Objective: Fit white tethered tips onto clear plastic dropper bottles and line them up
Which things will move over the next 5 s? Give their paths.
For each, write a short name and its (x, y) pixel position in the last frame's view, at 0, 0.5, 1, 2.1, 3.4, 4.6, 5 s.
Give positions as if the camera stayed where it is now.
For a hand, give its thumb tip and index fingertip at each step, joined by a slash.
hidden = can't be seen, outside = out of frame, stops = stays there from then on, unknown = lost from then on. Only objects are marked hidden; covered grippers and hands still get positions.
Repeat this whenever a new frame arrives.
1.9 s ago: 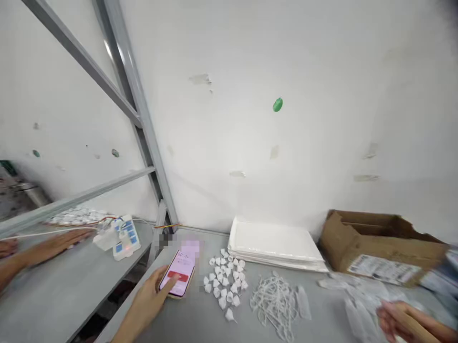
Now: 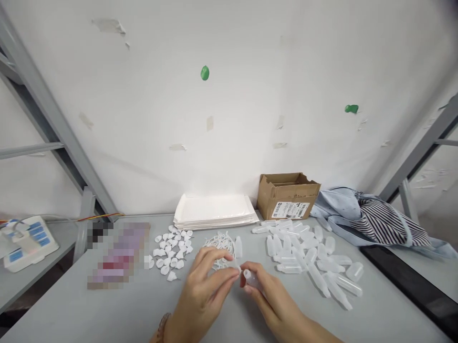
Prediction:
clear plastic dropper bottle: (251, 279) (254, 289) (258, 282) (259, 311) (140, 309) stops
clear plastic dropper bottle: (238, 248) (238, 248) (238, 248) (238, 248) (238, 248) (248, 250) (265, 258)
white plastic tether: (235, 270) (243, 283) (242, 277) hidden (159, 293) (163, 293) (163, 293)
left hand: (228, 270)/(241, 275) (242, 288)/(244, 287) (240, 288)/(238, 279) (246, 308)/(253, 279) (133, 326)/(155, 280) (223, 271)/(229, 280) (220, 265)/(227, 269)
right hand: (248, 283)/(239, 269) (251, 296)/(243, 260) (251, 283)/(240, 276) (259, 283)/(239, 314) (176, 300)/(178, 297) (246, 249)/(242, 248) (259, 257)/(261, 253)

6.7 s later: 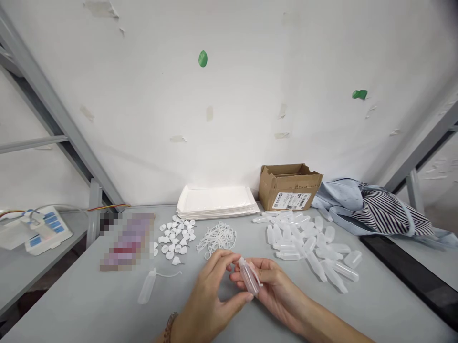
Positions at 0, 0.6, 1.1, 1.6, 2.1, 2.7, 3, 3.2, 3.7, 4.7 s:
clear plastic dropper bottle: (249, 277) (246, 281) (248, 290) (242, 291) (243, 284) (246, 280) (247, 297) (238, 313) (168, 306) (153, 289)
white plastic tether: (255, 276) (250, 281) (240, 301) (221, 258) (219, 257) hidden hidden hidden (177, 288) (166, 273)
left hand: (244, 291)/(244, 261) (242, 297)/(243, 264) (235, 279)/(249, 273) (234, 264)/(234, 271) (231, 260)/(229, 264) (246, 290)/(248, 269) (239, 295)/(253, 278) (228, 312)/(247, 290) (164, 318)/(173, 287) (153, 307)/(163, 259)
right hand: (245, 266)/(235, 264) (244, 272)/(233, 271) (244, 269)/(235, 276) (242, 280)/(233, 266) (242, 276)/(234, 270) (245, 275)/(244, 269) (247, 273)/(249, 276) (244, 264)/(236, 267) (183, 286)/(181, 297) (175, 276)/(177, 274)

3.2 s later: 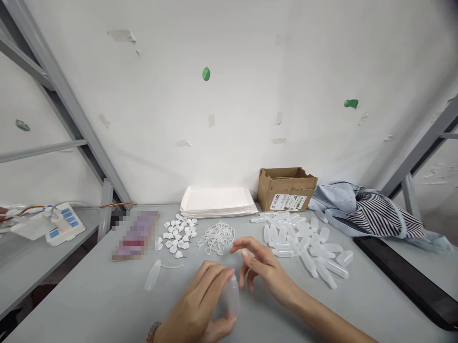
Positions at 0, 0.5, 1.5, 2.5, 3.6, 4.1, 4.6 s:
clear plastic dropper bottle: (233, 297) (171, 292) (157, 278) stops
white plastic tether: hidden (179, 277) (168, 265) (174, 265) stops
left hand: (223, 297)/(240, 276) (168, 303)/(176, 275) (158, 293)/(167, 252) unknown
right hand: (238, 254)/(232, 259) (184, 275)/(182, 286) (177, 269)/(179, 267) (248, 251)/(245, 247) unknown

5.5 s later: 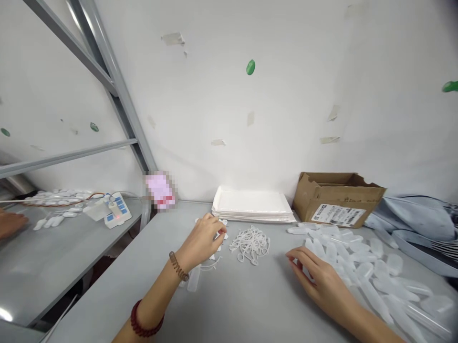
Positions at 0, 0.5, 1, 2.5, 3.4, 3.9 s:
white plastic tether: hidden hidden (256, 254) (269, 272) (291, 271) (297, 266)
left hand: (223, 232)/(226, 237) (242, 262)/(242, 266) (256, 261)/(260, 268) (274, 279)/(279, 270) (271, 278)/(275, 261) (274, 301)/(279, 274)
right hand: (296, 262)/(288, 262) (299, 256)/(290, 257) (309, 246)/(302, 248) (285, 288)/(279, 270) (282, 272)/(268, 263) (281, 275)/(267, 269)

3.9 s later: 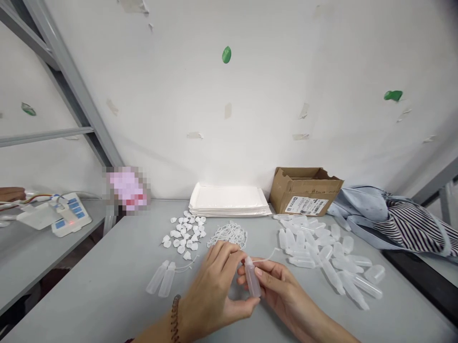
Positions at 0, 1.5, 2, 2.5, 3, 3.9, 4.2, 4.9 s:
clear plastic dropper bottle: (252, 278) (173, 283) (177, 286) stops
clear plastic dropper bottle: (303, 262) (303, 262) (302, 261) (301, 261) (301, 260) (285, 266) (265, 280) (265, 272)
white plastic tether: (269, 256) (185, 273) hidden hidden hidden hidden (204, 278) (204, 278)
white plastic tether: hidden hidden hidden hidden (221, 255) (253, 243) (256, 263) (253, 262)
left hand: (247, 293)/(252, 266) (164, 301)/(183, 271) (212, 258)/(218, 249) (213, 244)/(217, 255) (217, 254)/(219, 266) (246, 253)/(245, 261) (252, 257)/(251, 257) (255, 257)/(255, 261)
right hand: (254, 267)/(241, 263) (202, 275)/(201, 281) (273, 238)/(268, 241) (290, 245)/(283, 245) (312, 263)/(290, 258) (279, 268)/(271, 259) (267, 289)/(259, 272) (275, 279)/(269, 288)

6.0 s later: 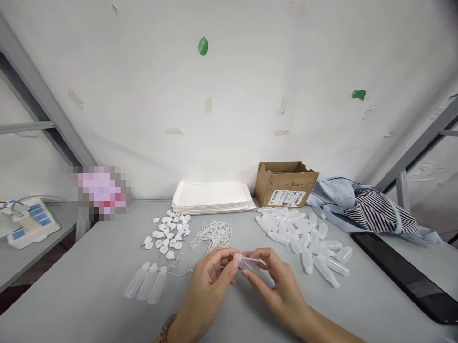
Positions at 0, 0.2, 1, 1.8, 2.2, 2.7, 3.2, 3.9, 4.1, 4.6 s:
clear plastic dropper bottle: (249, 267) (249, 269) (247, 276) (160, 302) (153, 293) (156, 297) (156, 297) hidden hidden hidden
white plastic tether: (251, 259) (252, 257) (259, 255) (190, 280) (186, 273) (193, 276) stops
left hand: (241, 258)/(244, 255) (242, 259)/(245, 266) (240, 284)/(249, 264) (155, 313)/(180, 280) (153, 307)/(176, 274) (170, 291)/(179, 259) (203, 236)/(207, 246) (210, 249)/(212, 262) (213, 246)/(216, 258) (205, 226)/(209, 235)
right hand: (248, 271)/(247, 261) (243, 275)/(237, 267) (248, 259)/(243, 262) (201, 283)/(202, 289) (194, 274)/(194, 280) (206, 273)/(206, 275) (276, 223)/(275, 227) (276, 230)/(271, 233) (275, 233)/(271, 234) (278, 241)/(269, 235)

